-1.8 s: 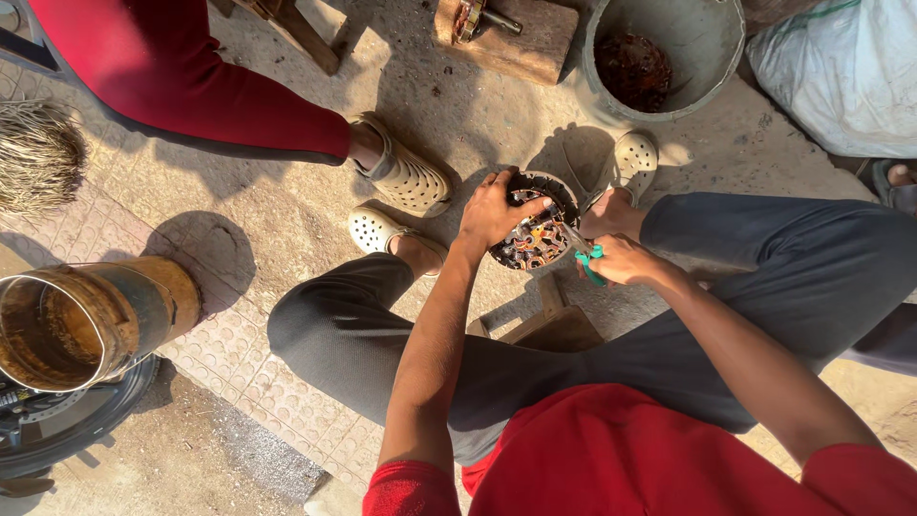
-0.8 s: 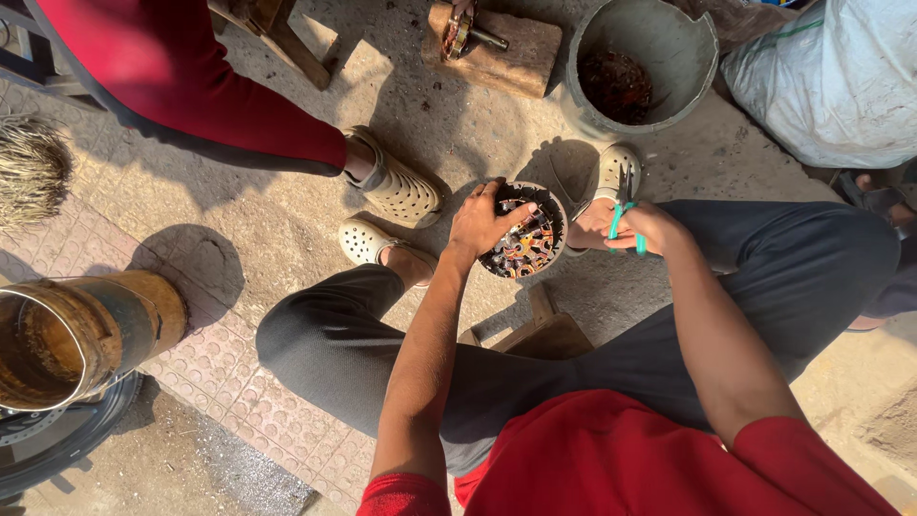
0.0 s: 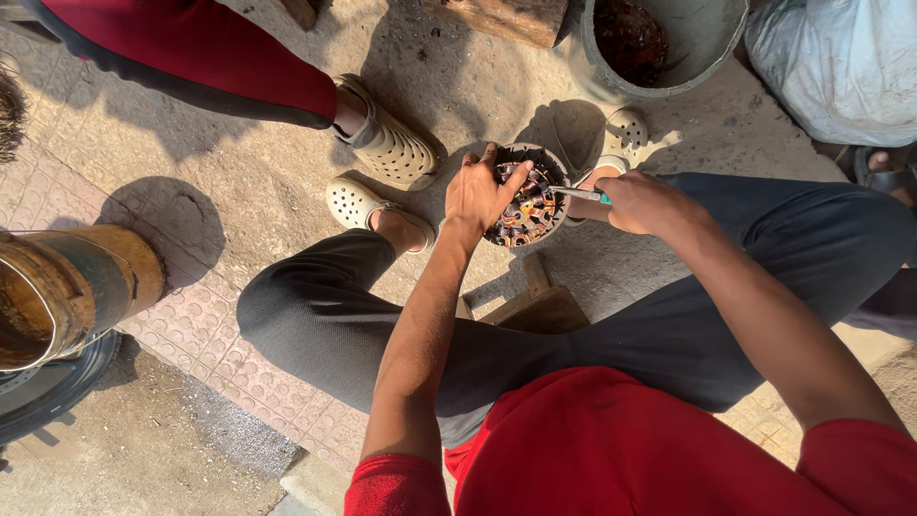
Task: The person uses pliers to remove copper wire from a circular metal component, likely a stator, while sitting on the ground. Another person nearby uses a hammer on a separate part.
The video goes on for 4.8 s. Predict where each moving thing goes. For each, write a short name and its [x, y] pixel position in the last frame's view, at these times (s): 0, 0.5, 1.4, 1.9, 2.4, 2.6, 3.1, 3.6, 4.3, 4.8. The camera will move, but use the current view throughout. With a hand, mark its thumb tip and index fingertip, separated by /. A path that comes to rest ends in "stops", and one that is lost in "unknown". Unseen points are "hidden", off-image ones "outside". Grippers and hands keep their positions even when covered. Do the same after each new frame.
teal-handled pliers: [595, 196] [579, 217] [575, 217] [598, 230] [592, 222] [593, 218] [596, 224] [577, 253] [576, 255] [596, 225]
left hand: [532, 166]/[491, 144] [542, 190]/[511, 165] [545, 189]/[514, 166] [548, 188]/[517, 161] [549, 191]/[518, 163] [547, 188]/[516, 162] [541, 184]/[511, 158] [548, 196]/[513, 155] [551, 201]/[514, 157] [556, 196]/[517, 165]
right hand: [622, 212]/[603, 187] [587, 216]/[594, 220] [572, 232]/[573, 203] [602, 259]/[601, 249] [618, 229]/[606, 206] [615, 213]/[604, 197] [618, 255]/[609, 217] [617, 258]/[542, 259] [582, 278]/[579, 244] [607, 238]/[599, 203]

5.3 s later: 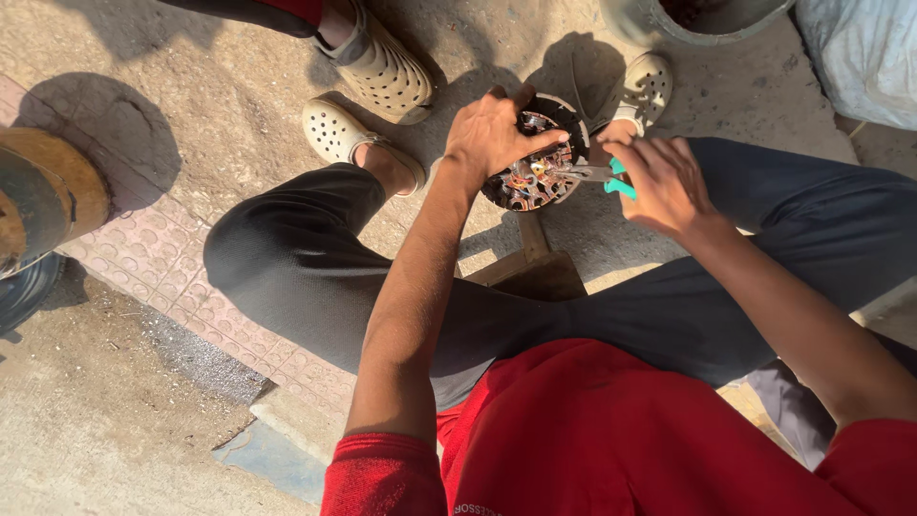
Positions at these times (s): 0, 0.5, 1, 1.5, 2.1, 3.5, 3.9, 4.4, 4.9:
teal-handled pliers: [608, 175] [630, 153] [639, 181] [643, 181] [605, 190] [576, 192] [567, 160] [566, 177] [541, 177]
round stator with copper windings: [534, 155] [555, 133] [550, 141] [546, 145] [520, 156] [517, 159] [513, 153] [510, 153] [482, 144]
left hand: [570, 144]/[532, 98] [590, 120]/[541, 107] [588, 131]/[542, 105] [581, 110]/[531, 102] [543, 138]/[512, 106] [536, 140]/[510, 108] [531, 130]/[504, 98] [528, 133]/[503, 101] [499, 118]/[484, 88]
right hand: [630, 185]/[612, 147] [648, 176]/[624, 151] [661, 207]/[630, 190] [642, 196]/[629, 180] [615, 207]/[613, 186] [585, 227]/[573, 203] [598, 163]/[587, 145] [596, 198]/[576, 154] [567, 201]/[555, 186]

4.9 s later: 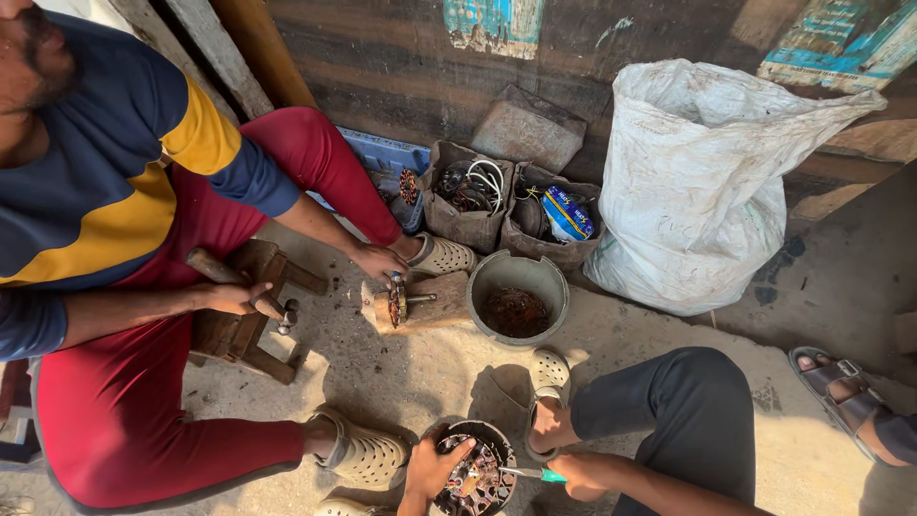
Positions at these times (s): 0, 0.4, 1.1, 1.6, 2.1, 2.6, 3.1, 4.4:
teal-handled pliers: [542, 474] [565, 445] [572, 440] [572, 444] [564, 449] [564, 458] [574, 483] [545, 426]
round stator with copper windings: [471, 472] [485, 467] [494, 467] [495, 468] [495, 468] [494, 469] [493, 470] [488, 474]
left hand: [472, 443]/[454, 428] [484, 438]/[466, 427] [495, 441]/[472, 430] [498, 442]/[470, 429] [498, 442]/[471, 430] [499, 442]/[471, 432] [497, 443]/[470, 432] [484, 445]/[460, 433]
right hand: [576, 483]/[559, 476] [592, 455]/[563, 425] [607, 448]/[565, 409] [605, 449]/[566, 422] [589, 448]/[556, 421] [576, 462]/[566, 440] [573, 477]/[586, 514] [562, 436]/[547, 430]

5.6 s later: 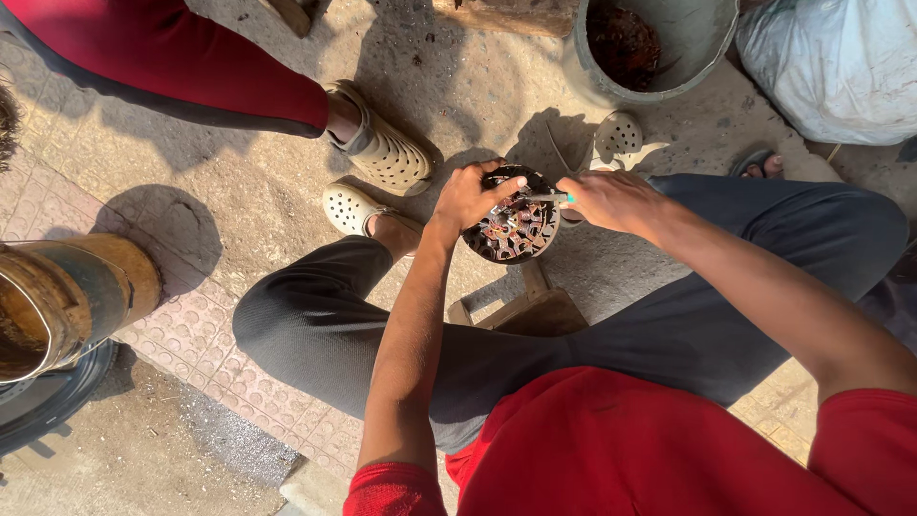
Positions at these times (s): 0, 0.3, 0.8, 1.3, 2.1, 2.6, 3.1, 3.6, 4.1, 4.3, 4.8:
teal-handled pliers: [560, 198] [560, 202] [605, 186] [642, 148] [570, 186] [582, 182] [573, 184] [574, 177] [576, 181] [574, 186] [582, 187]
right hand: [567, 211]/[566, 193] [568, 217]/[573, 199] [604, 197]/[610, 175] [630, 149]/[635, 147] [599, 202]/[567, 172] [578, 208]/[587, 168] [595, 191]/[576, 163] [586, 196]/[572, 157] [591, 196]/[581, 154] [600, 194]/[573, 159] [606, 194]/[591, 162]

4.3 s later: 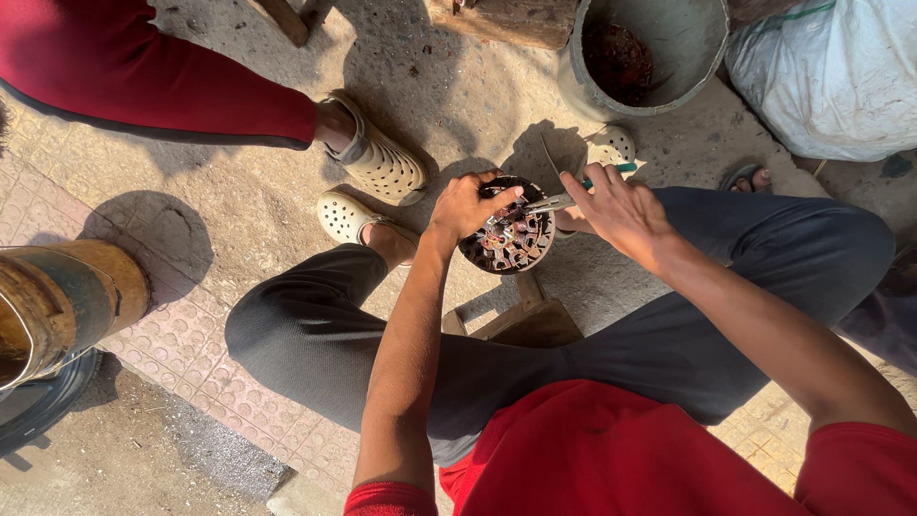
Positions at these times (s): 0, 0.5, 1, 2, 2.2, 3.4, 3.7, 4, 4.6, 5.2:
teal-handled pliers: [569, 198] [576, 199] [731, 66] [559, 237] [563, 247] [547, 245] [545, 233] [550, 234] [563, 251] [564, 248]
left hand: [521, 193]/[497, 181] [517, 182]/[497, 177] [496, 174]/[489, 181] [497, 174]/[487, 177] [501, 175]/[490, 178] [504, 178]/[491, 177] [506, 170]/[494, 168] [510, 169]/[497, 166] [509, 176]/[496, 180] [516, 184]/[493, 176]
right hand: [594, 206]/[568, 171] [600, 206]/[586, 174] [698, 76]/[720, 52] [569, 252]/[564, 223] [574, 260]/[568, 235] [561, 261]/[561, 239] [559, 248]/[559, 234] [553, 248]/[568, 243] [564, 278]/[569, 259] [572, 264]/[585, 254]

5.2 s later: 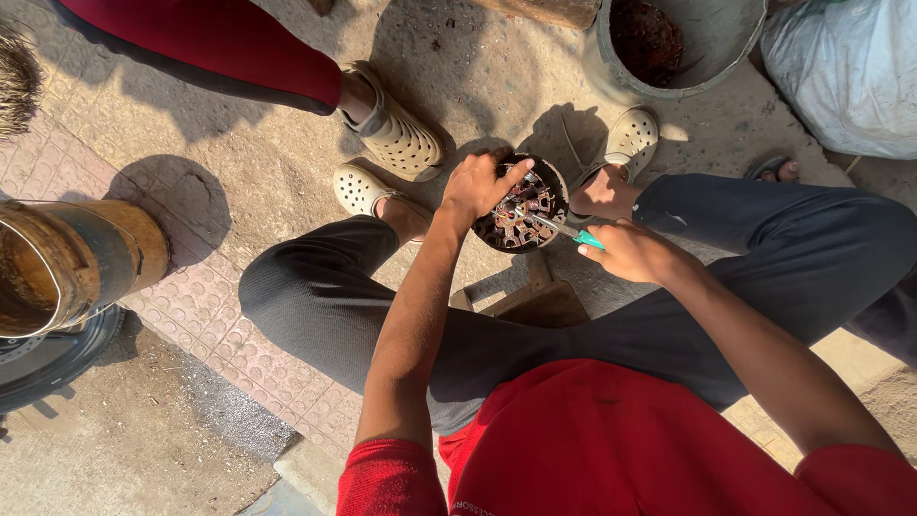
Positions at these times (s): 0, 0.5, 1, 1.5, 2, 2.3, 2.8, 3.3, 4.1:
teal-handled pliers: [576, 234] [567, 236] [569, 239] [666, 114] [596, 177] [568, 205] [568, 216] [569, 206] [561, 211]
left hand: [532, 165]/[509, 156] [537, 171]/[511, 159] [537, 171]/[509, 156] [527, 173]/[505, 159] [508, 165]/[493, 157] [493, 155]/[488, 157] [502, 160]/[490, 159] [503, 155]/[495, 157] [513, 155]/[504, 157]
right hand: [583, 249]/[597, 241] [575, 247]/[580, 240] [561, 247]/[573, 236] [643, 154]/[631, 121] [588, 194]/[584, 179] [599, 219]/[572, 194] [599, 224]/[579, 204] [596, 208]/[581, 192] [595, 209]/[571, 190]

